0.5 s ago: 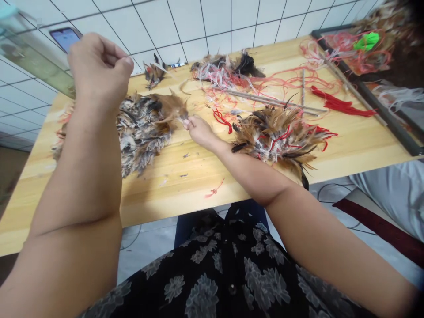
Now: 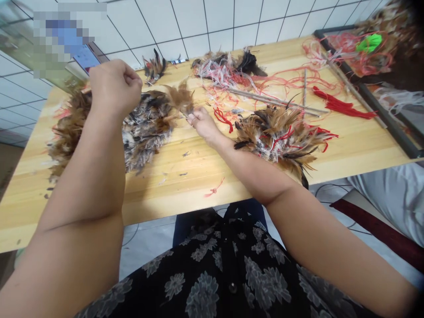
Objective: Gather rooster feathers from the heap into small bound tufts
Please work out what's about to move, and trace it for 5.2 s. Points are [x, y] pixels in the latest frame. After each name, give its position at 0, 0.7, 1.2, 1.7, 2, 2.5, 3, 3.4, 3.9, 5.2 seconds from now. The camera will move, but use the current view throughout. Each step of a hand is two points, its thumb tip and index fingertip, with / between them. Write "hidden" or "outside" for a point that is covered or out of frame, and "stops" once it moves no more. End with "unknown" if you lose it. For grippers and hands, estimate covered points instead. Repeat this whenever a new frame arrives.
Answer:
small brown feather tuft: [182, 100] [172, 137] [175, 141] [171, 137] [170, 135] [171, 136] [171, 135] [172, 135] [172, 137] [193, 93]
small bunch of short red strings: [223, 118] [223, 118] [225, 121] [223, 106] [228, 89] [226, 98] [232, 90] [235, 93] [211, 131] [226, 119]
left hand: [145, 80]/[142, 81] [212, 94]/[219, 96] [218, 117]/[219, 117] [220, 104]/[222, 101] [230, 86]/[225, 84] [216, 96]/[222, 86] [222, 91]/[230, 80] [220, 98]/[225, 87] [200, 128]/[209, 127] [187, 93]/[175, 90]
right hand: [190, 115]/[183, 125] [180, 134]/[177, 138] [183, 136]/[177, 138] [180, 134]/[176, 137] [179, 134]/[176, 138] [178, 134]/[176, 137] [179, 134]/[177, 137] [179, 134]/[176, 136] [178, 134]/[177, 138] [194, 107]/[194, 114]

